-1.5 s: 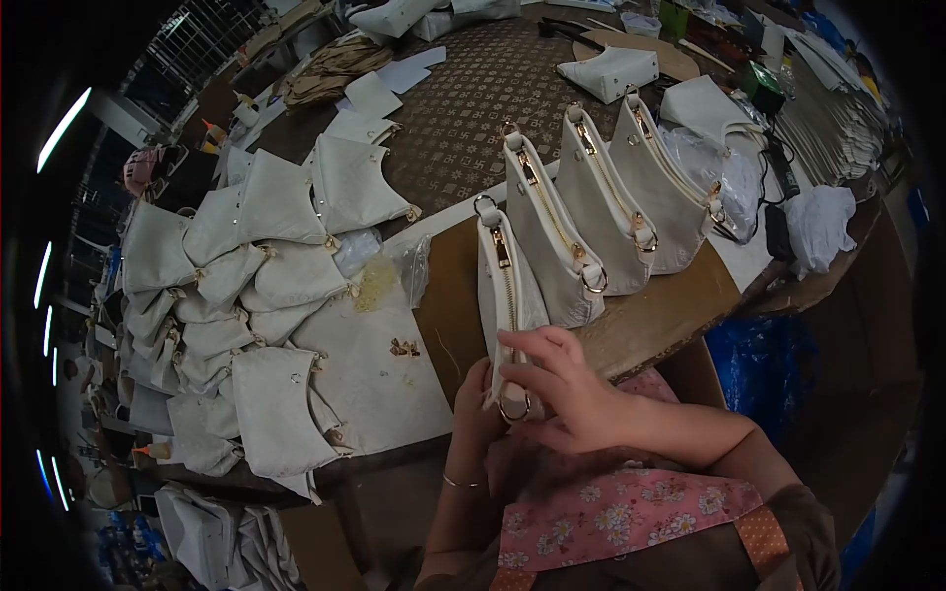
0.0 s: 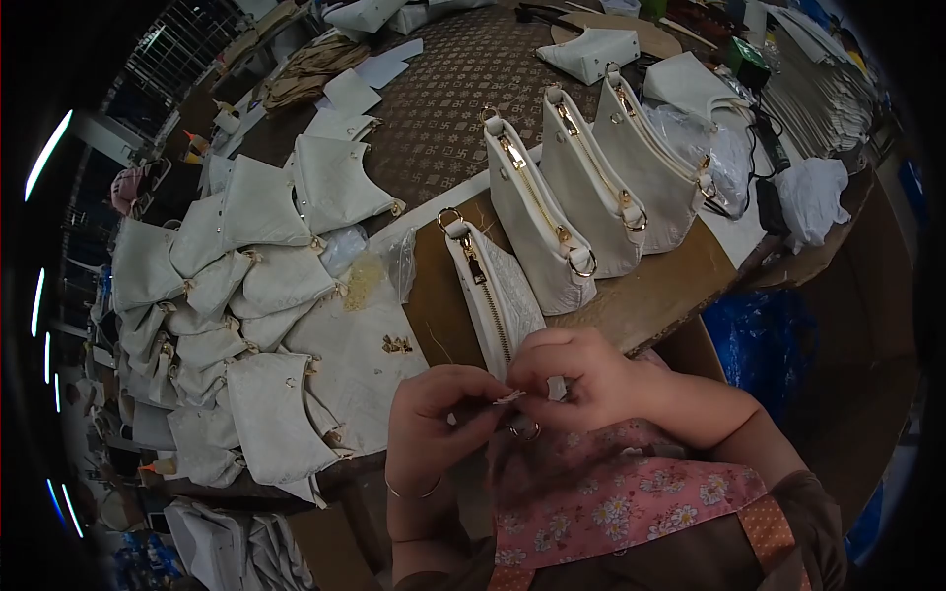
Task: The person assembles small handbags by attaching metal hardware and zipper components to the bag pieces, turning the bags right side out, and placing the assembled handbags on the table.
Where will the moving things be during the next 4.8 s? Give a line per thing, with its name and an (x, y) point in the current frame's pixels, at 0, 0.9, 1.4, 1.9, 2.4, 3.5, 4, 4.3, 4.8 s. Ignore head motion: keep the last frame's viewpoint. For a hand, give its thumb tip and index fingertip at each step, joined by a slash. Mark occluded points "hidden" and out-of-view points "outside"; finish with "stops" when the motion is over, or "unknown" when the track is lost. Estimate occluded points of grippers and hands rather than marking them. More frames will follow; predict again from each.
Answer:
small gold metal zipper end cap: hidden hidden (389, 338) hidden hidden (466, 423) (502, 383) (511, 384) hidden
left hand: (498, 410)/(499, 392) (399, 353)/(394, 339) (387, 350)/(388, 339) (487, 354)/(485, 340) (518, 435)/(522, 428) (477, 432)/(467, 417) (502, 390)/(495, 374) (495, 389)/(502, 382) (501, 389)/(506, 386)
right hand: (526, 406)/(517, 388) (521, 403)/(520, 395) (517, 407)/(518, 398) (510, 400)/(514, 391) (522, 393)/(521, 388) (524, 398)/(532, 396) stops

